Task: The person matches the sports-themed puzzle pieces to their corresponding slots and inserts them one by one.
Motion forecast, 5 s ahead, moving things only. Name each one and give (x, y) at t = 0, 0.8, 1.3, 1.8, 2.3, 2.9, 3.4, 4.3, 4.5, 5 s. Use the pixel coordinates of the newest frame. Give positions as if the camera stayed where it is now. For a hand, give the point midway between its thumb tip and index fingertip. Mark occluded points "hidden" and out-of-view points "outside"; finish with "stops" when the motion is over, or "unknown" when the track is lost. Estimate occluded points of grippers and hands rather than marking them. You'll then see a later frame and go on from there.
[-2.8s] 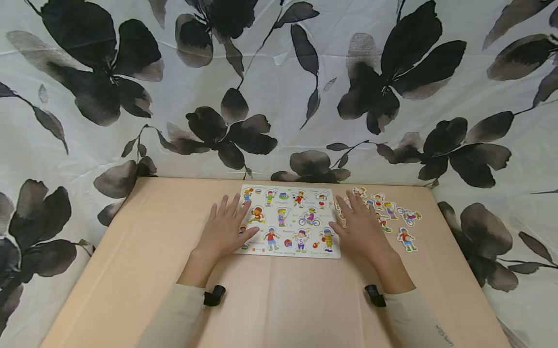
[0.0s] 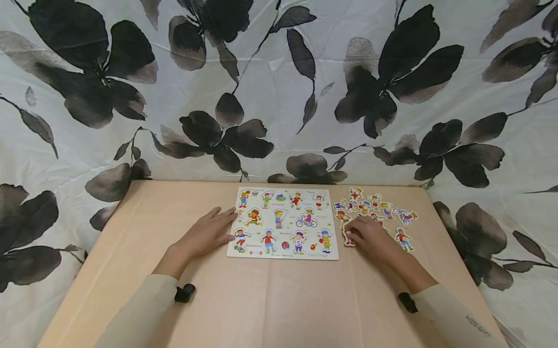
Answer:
basketball player puzzle piece: (349, 235) (310, 218) (280, 213) (258, 205) (245, 202) stops
right hand: (346, 234) (304, 216) (276, 210) (253, 203) (241, 200) (237, 200) (244, 198) (299, 205) (317, 210) (359, 232)

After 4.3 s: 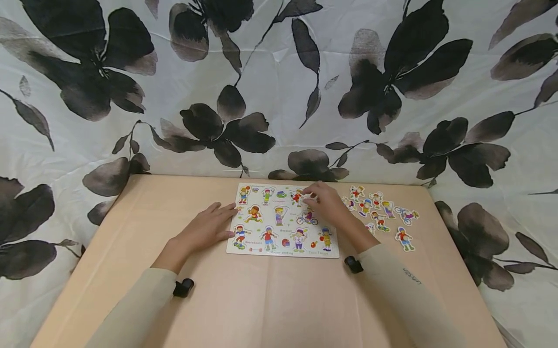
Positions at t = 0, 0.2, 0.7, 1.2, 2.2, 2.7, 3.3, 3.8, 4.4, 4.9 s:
green-shirted child puzzle piece: (371, 230) (371, 230) (371, 230) (371, 235) (355, 225) (325, 217) (295, 205) (278, 197) (268, 195) (266, 196)
right hand: (301, 198) (319, 203) (361, 224) (368, 236) (354, 224) (324, 216) (292, 203) (273, 196) (264, 196) (264, 197)

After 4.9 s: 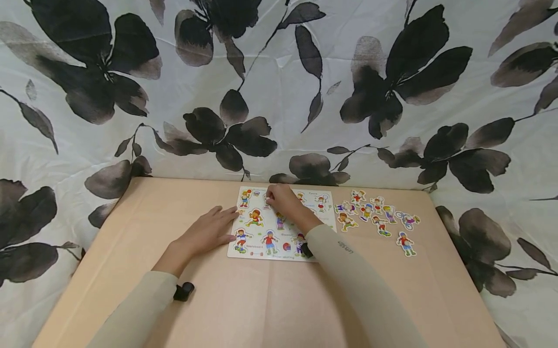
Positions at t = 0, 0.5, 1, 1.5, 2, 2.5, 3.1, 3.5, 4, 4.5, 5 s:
right hand: (265, 200) (271, 196) (290, 192) (310, 198) (336, 207) (354, 210) (364, 201) (357, 194) (357, 193) (359, 192) (352, 195)

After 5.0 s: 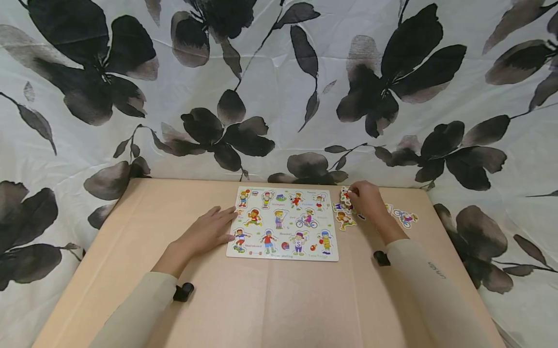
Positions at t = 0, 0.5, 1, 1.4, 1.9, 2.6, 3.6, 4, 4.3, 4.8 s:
soccer player puzzle piece: (346, 196) (324, 198) (305, 200) (297, 201) stops
right hand: (349, 193) (325, 194) (304, 197) (295, 198) (294, 198) (294, 198) (345, 195) (370, 198) (382, 202) (379, 201)

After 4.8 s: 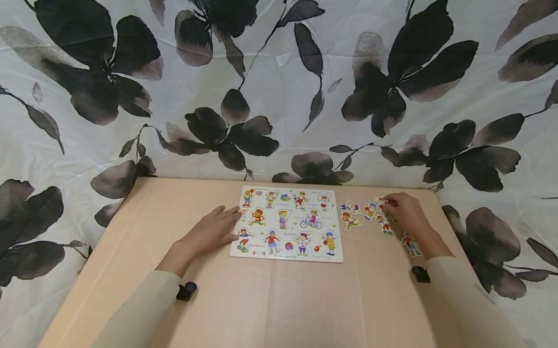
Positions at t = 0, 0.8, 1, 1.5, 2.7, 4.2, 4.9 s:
table tennis player puzzle piece: (381, 204) (379, 202) (379, 203) (357, 201) (325, 200) stops
right hand: (385, 203) (381, 202) (380, 201) (360, 200) (323, 201) (342, 204) (347, 220)

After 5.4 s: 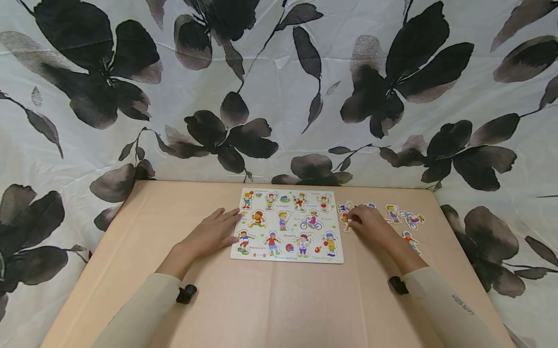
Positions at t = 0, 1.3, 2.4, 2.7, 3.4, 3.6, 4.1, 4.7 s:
orange runner puzzle piece: (348, 221) (300, 220) (259, 220) stops
right hand: (348, 222) (299, 221) (258, 221) (255, 220) (254, 221) (258, 217) (278, 207) (313, 203)

